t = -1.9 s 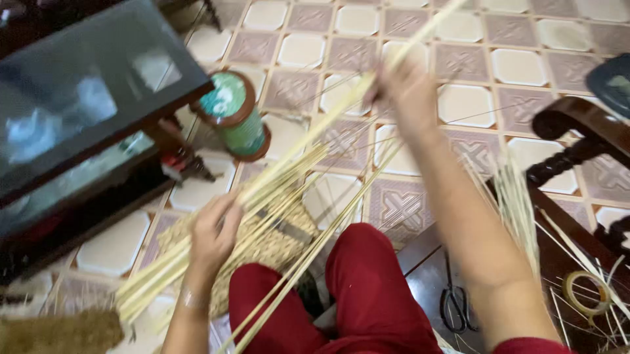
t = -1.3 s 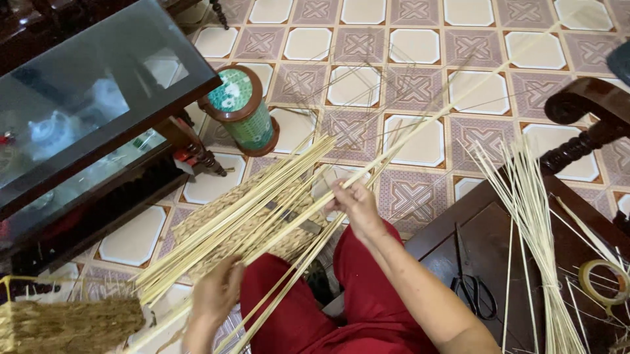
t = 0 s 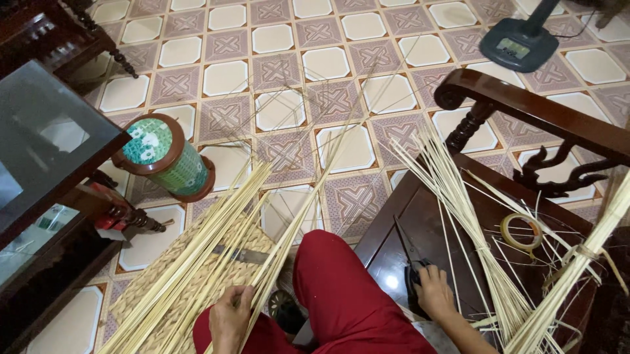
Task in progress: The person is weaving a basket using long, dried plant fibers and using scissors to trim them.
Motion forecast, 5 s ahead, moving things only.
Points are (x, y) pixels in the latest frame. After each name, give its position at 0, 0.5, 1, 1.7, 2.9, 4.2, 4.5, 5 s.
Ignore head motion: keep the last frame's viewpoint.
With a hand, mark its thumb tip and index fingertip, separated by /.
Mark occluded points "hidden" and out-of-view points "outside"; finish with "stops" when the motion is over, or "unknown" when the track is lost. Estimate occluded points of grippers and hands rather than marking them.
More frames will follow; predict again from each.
black scissors: (411, 265) (414, 257) (415, 265) (256, 308) (223, 314) (179, 350) (179, 349) (188, 340)
long pale fiber strips: (278, 248) (275, 239) (263, 234) (248, 250) (251, 273) (210, 321) stops
left hand: (250, 288)/(244, 291) (246, 282)/(240, 282) (236, 275)/(234, 273) (231, 269)/(233, 272) (248, 284)/(242, 293) (207, 327)/(207, 331) (206, 325)/(206, 328) (204, 324)/(204, 325)
right hand: (417, 286)/(420, 267) (414, 273)/(421, 252) (422, 269)/(436, 252) (325, 272)/(307, 271) (278, 285)/(277, 280) (240, 328)/(240, 328) (245, 331)/(243, 325) (248, 331)/(243, 324)

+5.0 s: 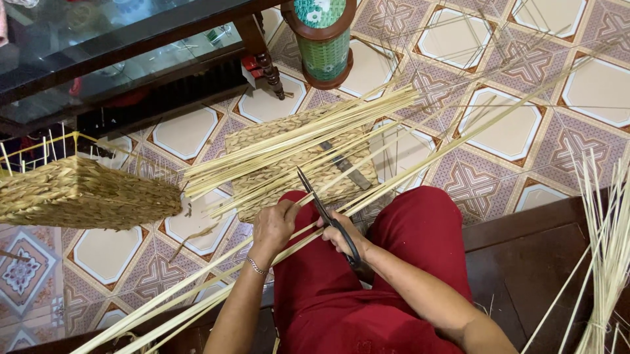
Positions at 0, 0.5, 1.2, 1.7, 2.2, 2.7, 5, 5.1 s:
black scissors: (329, 218) (329, 216) (334, 216) (459, 236) (502, 279) (494, 279) (479, 301) (479, 301)
long pale fiber strips: (301, 202) (301, 200) (298, 199) (229, 202) (259, 179) (256, 171) (314, 104) (312, 107)
left hand: (298, 206)/(294, 206) (297, 206)/(295, 209) (297, 201)/(294, 206) (324, 169)/(320, 171) (343, 177)/(338, 182) (327, 167)/(328, 168) unknown
right hand: (325, 234)/(321, 226) (326, 233)/(322, 226) (328, 230)/(323, 226) (441, 224)/(449, 212) (499, 288)/(529, 275) (493, 288)/(516, 277) (328, 64)/(323, 44) (310, 72)/(307, 46)

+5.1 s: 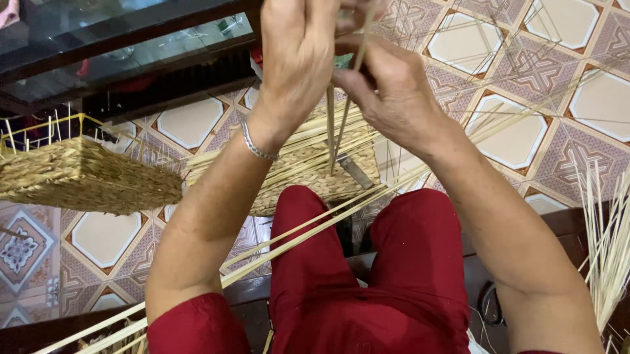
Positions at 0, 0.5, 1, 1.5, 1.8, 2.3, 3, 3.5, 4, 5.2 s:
black scissors: (489, 305) (489, 305) (489, 305) (489, 305) (489, 305) (489, 305) (505, 293) (527, 252) (473, 212) (434, 216)
long pale fiber strips: (331, 108) (321, 79) (319, 93) (385, 55) (372, 151) (390, 179) (375, 178) (389, 174) (386, 190) (370, 198)
left hand: outside (297, 7)/(331, 0) (317, 13)/(337, 13) (384, 68)/(388, 69) (360, 161)/(362, 174) (374, 186)/(372, 186) (366, 184)/(363, 190) (379, 178)/(377, 182) (378, 196)/(375, 197) (359, 204)/(356, 199)
right hand: (330, 74)/(329, 48) (310, 96)/(317, 87) (319, 99)/(321, 92) (340, 136)/(339, 112) (413, 148)/(407, 132) (420, 186)/(415, 182) (487, 306)/(509, 295) (506, 264)/(476, 246) (428, 223)/(413, 208) (386, 231)/(388, 224)

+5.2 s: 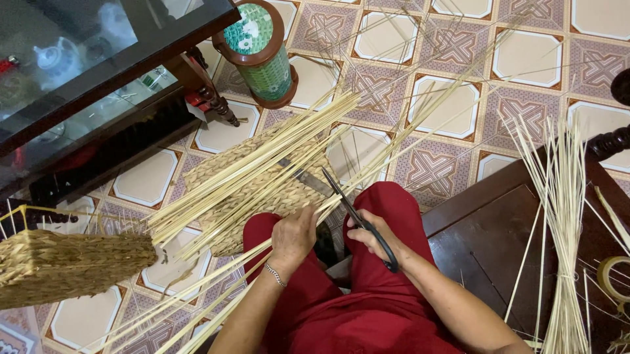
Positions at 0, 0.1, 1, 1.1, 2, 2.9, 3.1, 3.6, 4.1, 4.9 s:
black scissors: (360, 220) (358, 223) (314, 221) (313, 225) (482, 230) (494, 266) (488, 268) (485, 268) (485, 254) (485, 254)
long pale fiber strips: (323, 207) (322, 208) (288, 219) (287, 221) (183, 245) (233, 174) (238, 174) hidden hidden hidden
left hand: (317, 215)/(313, 211) (315, 217)/(311, 213) (278, 233)/(279, 229) (278, 235)/(276, 233) (272, 179)/(273, 178) (320, 142)/(320, 143) (351, 142)/(340, 129) (328, 162)/(337, 150) (321, 141)/(330, 128) (334, 156)/(338, 150)
right hand: (350, 234)/(351, 226) (347, 235)/(348, 228) (312, 237)/(313, 232) (311, 239)/(312, 233) (464, 234)/(490, 220) (482, 282)/(508, 267) (479, 281)/(504, 265) (480, 271)/(499, 263) (416, 192)/(416, 188) (382, 158)/(382, 160)

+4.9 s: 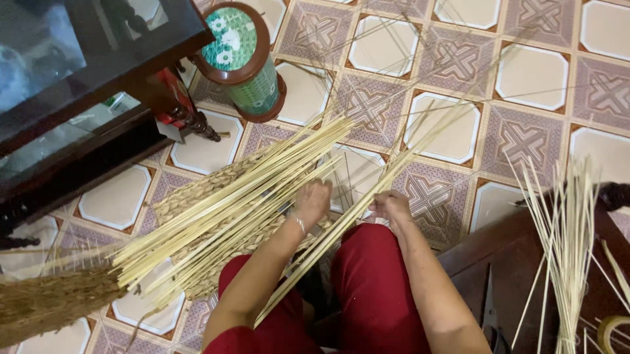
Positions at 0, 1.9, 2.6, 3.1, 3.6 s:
long pale fiber strips: (366, 203) (361, 213) (283, 122) (260, 144) (243, 167)
left hand: (322, 195)/(326, 186) outside (252, 203)/(278, 177) (278, 210)/(283, 203) (275, 214)/(273, 204)
right hand: (375, 196)/(375, 198) outside outside (228, 140)/(247, 114) (62, 187)/(103, 184)

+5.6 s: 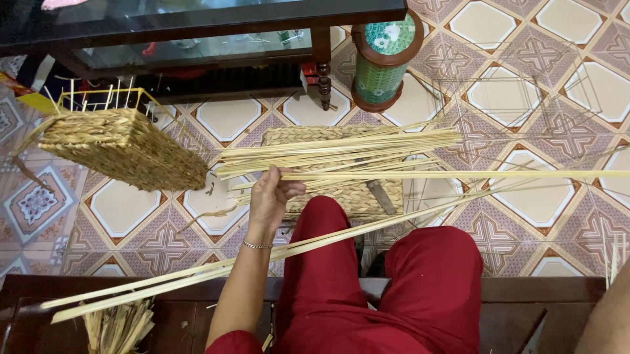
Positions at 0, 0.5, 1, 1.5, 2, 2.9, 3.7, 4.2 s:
black scissors: (534, 336) (534, 336) (534, 336) (534, 336) (525, 353) (477, 300) (417, 241) (371, 224)
long pale fiber strips: (472, 174) (468, 173) (480, 177) (420, 207) (402, 204) (377, 205) (356, 219) (315, 206)

